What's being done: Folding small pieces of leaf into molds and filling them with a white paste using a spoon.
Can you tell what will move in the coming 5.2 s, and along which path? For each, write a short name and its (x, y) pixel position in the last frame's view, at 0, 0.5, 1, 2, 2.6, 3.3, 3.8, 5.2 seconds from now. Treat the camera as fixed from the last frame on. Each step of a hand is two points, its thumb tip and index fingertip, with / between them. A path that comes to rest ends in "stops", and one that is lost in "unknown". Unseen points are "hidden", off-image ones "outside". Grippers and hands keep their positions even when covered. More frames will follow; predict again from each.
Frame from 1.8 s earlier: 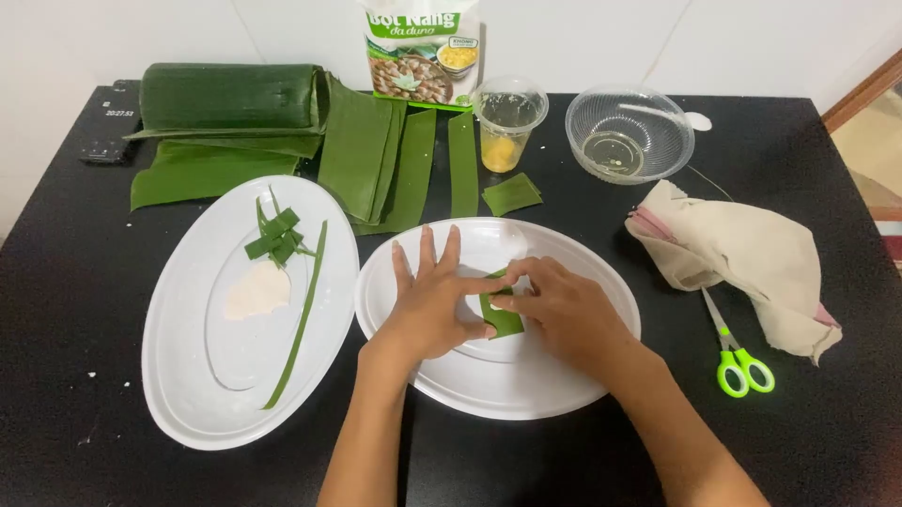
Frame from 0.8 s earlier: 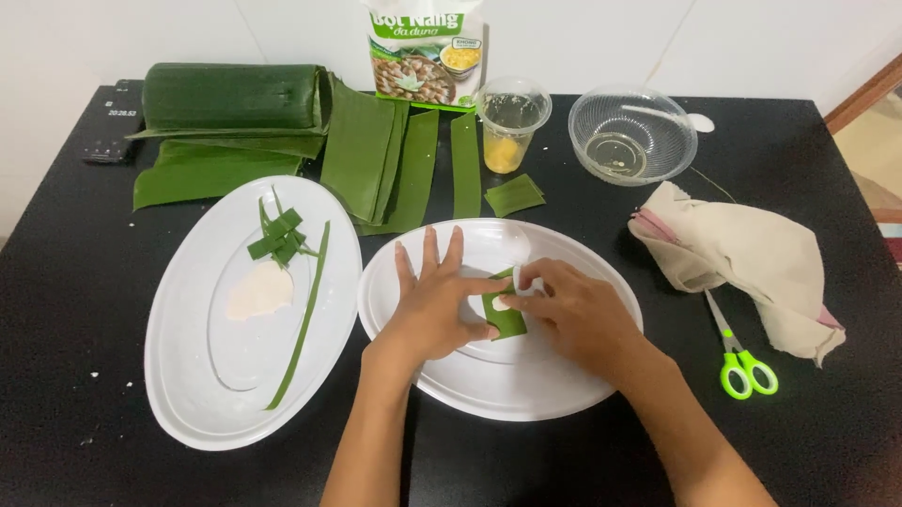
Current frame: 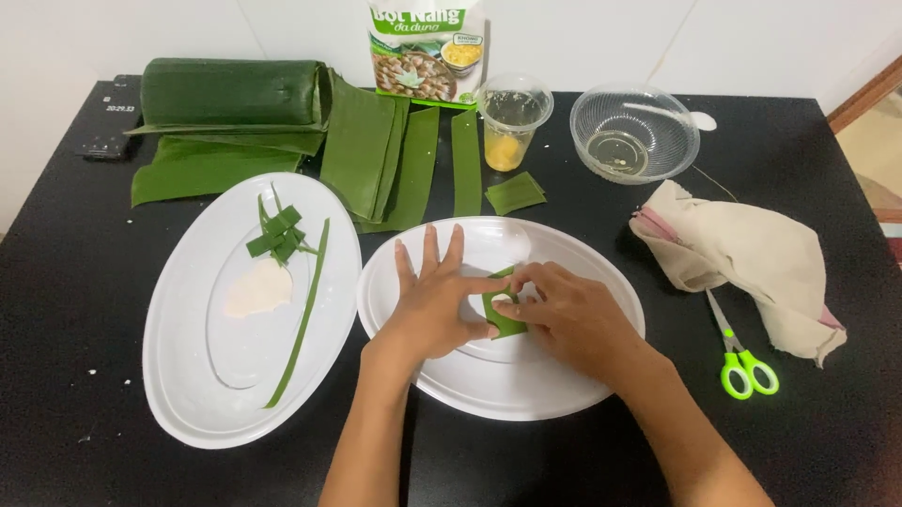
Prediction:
small rectangular banana leaf wrapper: (505, 306) (503, 305) (503, 308) (502, 307) (503, 305) (506, 305) (492, 308) (491, 284)
white plastic spoon: hidden hidden hidden hidden hidden (544, 295) (531, 274) (593, 146)
left hand: (492, 338)/(506, 288) (492, 338)/(505, 288) (492, 340)/(506, 286) (492, 340)/(506, 288) (490, 340)/(504, 288) (490, 337)/(506, 286) (472, 334)/(497, 286) (540, 170)/(517, 75)
right hand: (522, 310)/(499, 309) (527, 313)/(507, 307) (516, 309)/(506, 301) (520, 323)/(503, 311) (534, 315)/(517, 306) (574, 276)/(566, 262) (540, 290)/(541, 269) (618, 160)/(611, 155)

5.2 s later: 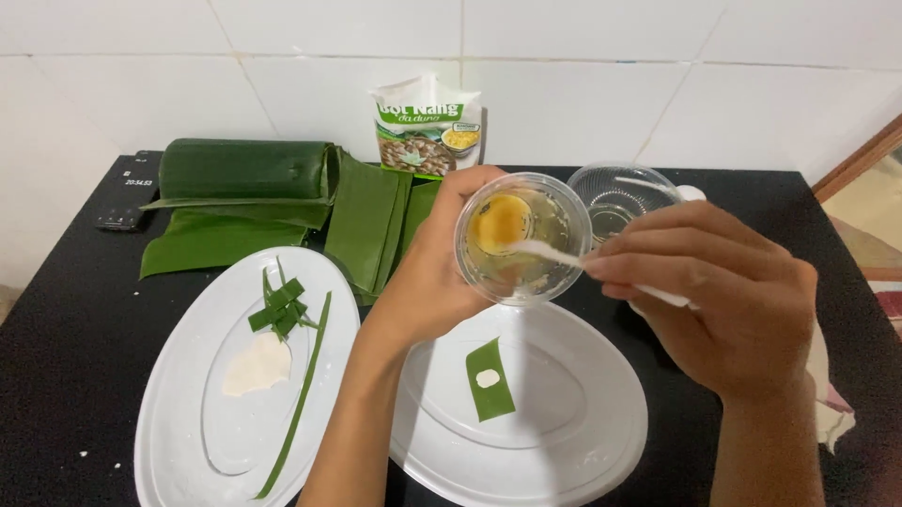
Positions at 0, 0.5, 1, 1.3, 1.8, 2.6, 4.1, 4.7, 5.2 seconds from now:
white plastic spoon: (581, 263) (539, 278) (537, 278) (529, 278) (541, 274) (539, 272) (513, 338) (486, 348) (490, 346)
clear plastic cup with yellow filling: (517, 237) (514, 236) (516, 240) (518, 241) (525, 246) (527, 247) (532, 208) stops
left hand: (533, 271)/(509, 183) (515, 271)/(502, 185) (518, 264)/(508, 190) (525, 265)/(509, 186) (522, 267)/(517, 191) (531, 264)/(516, 194) (486, 375)/(496, 366) (450, 388)/(481, 371) (458, 393)/(486, 375)
right hand: (606, 272)/(599, 268) (559, 295)/(547, 286) (572, 300)/(548, 292) (551, 299)/(540, 294) (569, 287)/(554, 271) (560, 291)/(542, 279) (504, 294)/(514, 317) (484, 314)/(494, 329) (486, 307)/(496, 323)

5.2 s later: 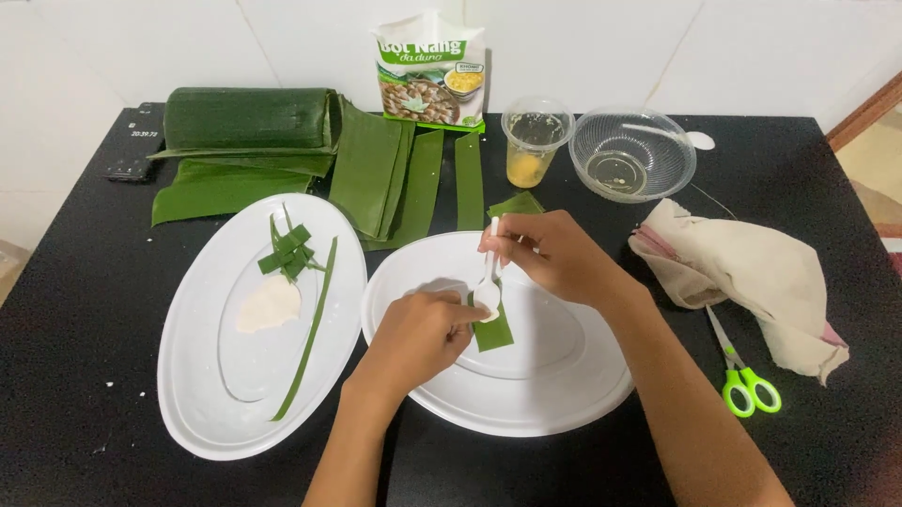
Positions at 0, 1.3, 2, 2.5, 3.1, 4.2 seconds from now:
small rectangular banana leaf wrapper: (490, 320) (490, 320) (493, 256) (520, 289) (507, 294) (513, 299)
white plastic spoon: (490, 272) (555, 308) (564, 350) stops
left hand: (462, 328)/(488, 313) (473, 297)/(477, 262) (483, 277)/(483, 258) (506, 295)/(529, 286) (489, 273)/(520, 276) (507, 292)/(508, 259)
right hand: (489, 243)/(498, 260) (557, 270)/(548, 241) (532, 275)/(522, 268) (546, 275)/(534, 255) (530, 292)/(521, 288) (533, 287)/(524, 285)

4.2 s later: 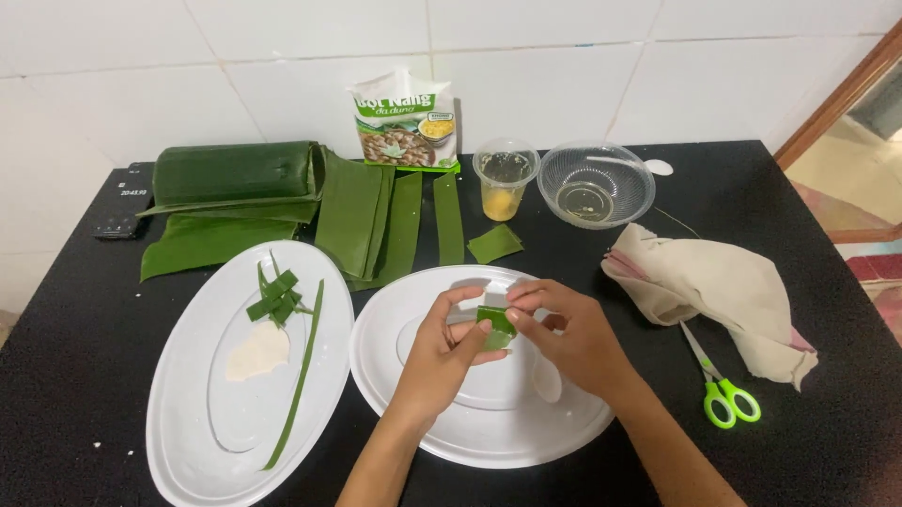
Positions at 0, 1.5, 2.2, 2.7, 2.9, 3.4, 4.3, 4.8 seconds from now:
small rectangular banana leaf wrapper: (495, 328) (513, 343) (502, 326) (488, 312) (492, 311) (501, 316) (491, 317) (491, 321)
left hand: (488, 322)/(487, 290) (505, 335)/(509, 352) (495, 324)/(504, 328) (488, 318)/(476, 283) (487, 314)/(482, 284) (494, 320)/(497, 315) (474, 312)/(491, 312) (481, 311)/(488, 314)
right hand: (513, 316)/(505, 314) (510, 316)/(503, 320) (511, 306)/(511, 311) (493, 335)/(502, 333) (506, 315)/(514, 317) (509, 316)/(503, 299) (515, 323)/(498, 324) (533, 312)/(496, 319)

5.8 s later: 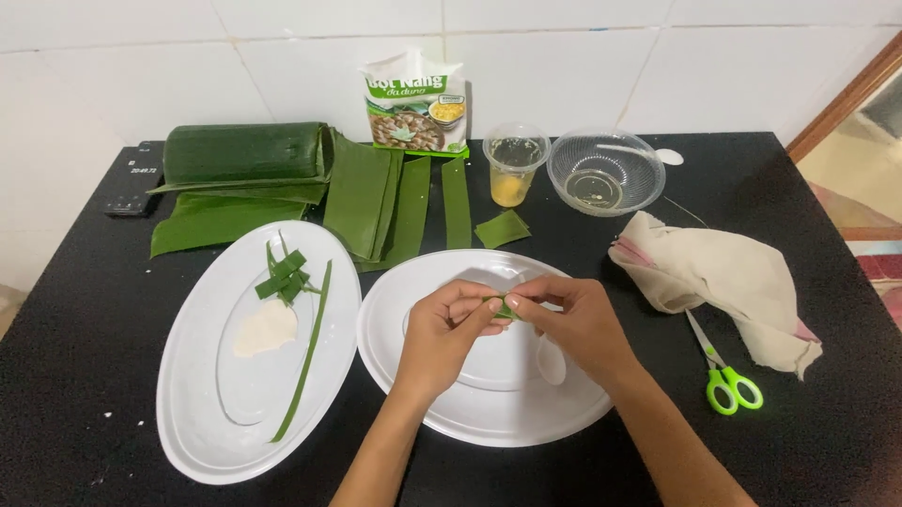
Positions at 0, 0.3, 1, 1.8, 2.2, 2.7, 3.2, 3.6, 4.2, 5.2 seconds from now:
small rectangular banana leaf wrapper: (505, 307) (504, 307) (498, 302) (488, 294) (493, 297) (501, 300) (509, 304) (532, 326) (498, 286) (502, 294)
long narrow banana leaf strip: (311, 353) (311, 353) (311, 353) (311, 353) (311, 353) (404, 360) (483, 365) (517, 403) (523, 384) (517, 393)
left hand: (498, 305)/(502, 298) (503, 306)/(506, 300) (503, 313)/(489, 285) (488, 305)/(498, 291) (333, 278)/(353, 260) (315, 286)/(313, 283) (495, 301)/(514, 299) (537, 312)/(544, 329) (512, 302)/(516, 296) (511, 307)/(513, 303)
right hand: (507, 302)/(505, 295) (508, 303)/(506, 294) (506, 301)/(506, 294) (502, 305)/(500, 301) (508, 297)/(506, 280) (510, 299)/(510, 273) (528, 297)/(516, 276) (537, 299)/(533, 306) (520, 303)/(517, 302) (516, 311)/(515, 305)

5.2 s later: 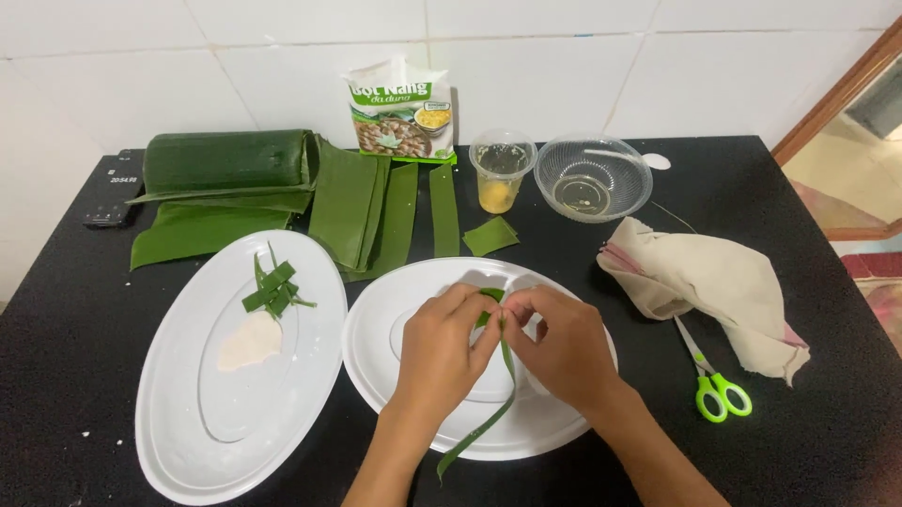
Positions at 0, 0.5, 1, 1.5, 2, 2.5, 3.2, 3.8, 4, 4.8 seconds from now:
small rectangular banana leaf wrapper: (489, 301) (463, 298) (366, 284) (294, 273) (488, 292) (510, 326) (515, 339) (517, 326) stops
long narrow banana leaf strip: (503, 404) (446, 401) (392, 399) (343, 397) stops
thin banana leaf tie: hidden (507, 316) (496, 345) (458, 341) (514, 295) (529, 310) (521, 319) (521, 304) (525, 302) (517, 305)
left hand: (497, 314)/(500, 310) (469, 323)/(474, 320) unknown
right hand: (504, 318)/(503, 312) (531, 287)/(527, 288) (540, 284)/(537, 282) (532, 291)/(529, 282) (540, 283)/(533, 261) (542, 279)/(533, 262) (531, 284)/(524, 271) (515, 303)/(514, 295) (516, 292)/(519, 289) (516, 287)/(519, 277)

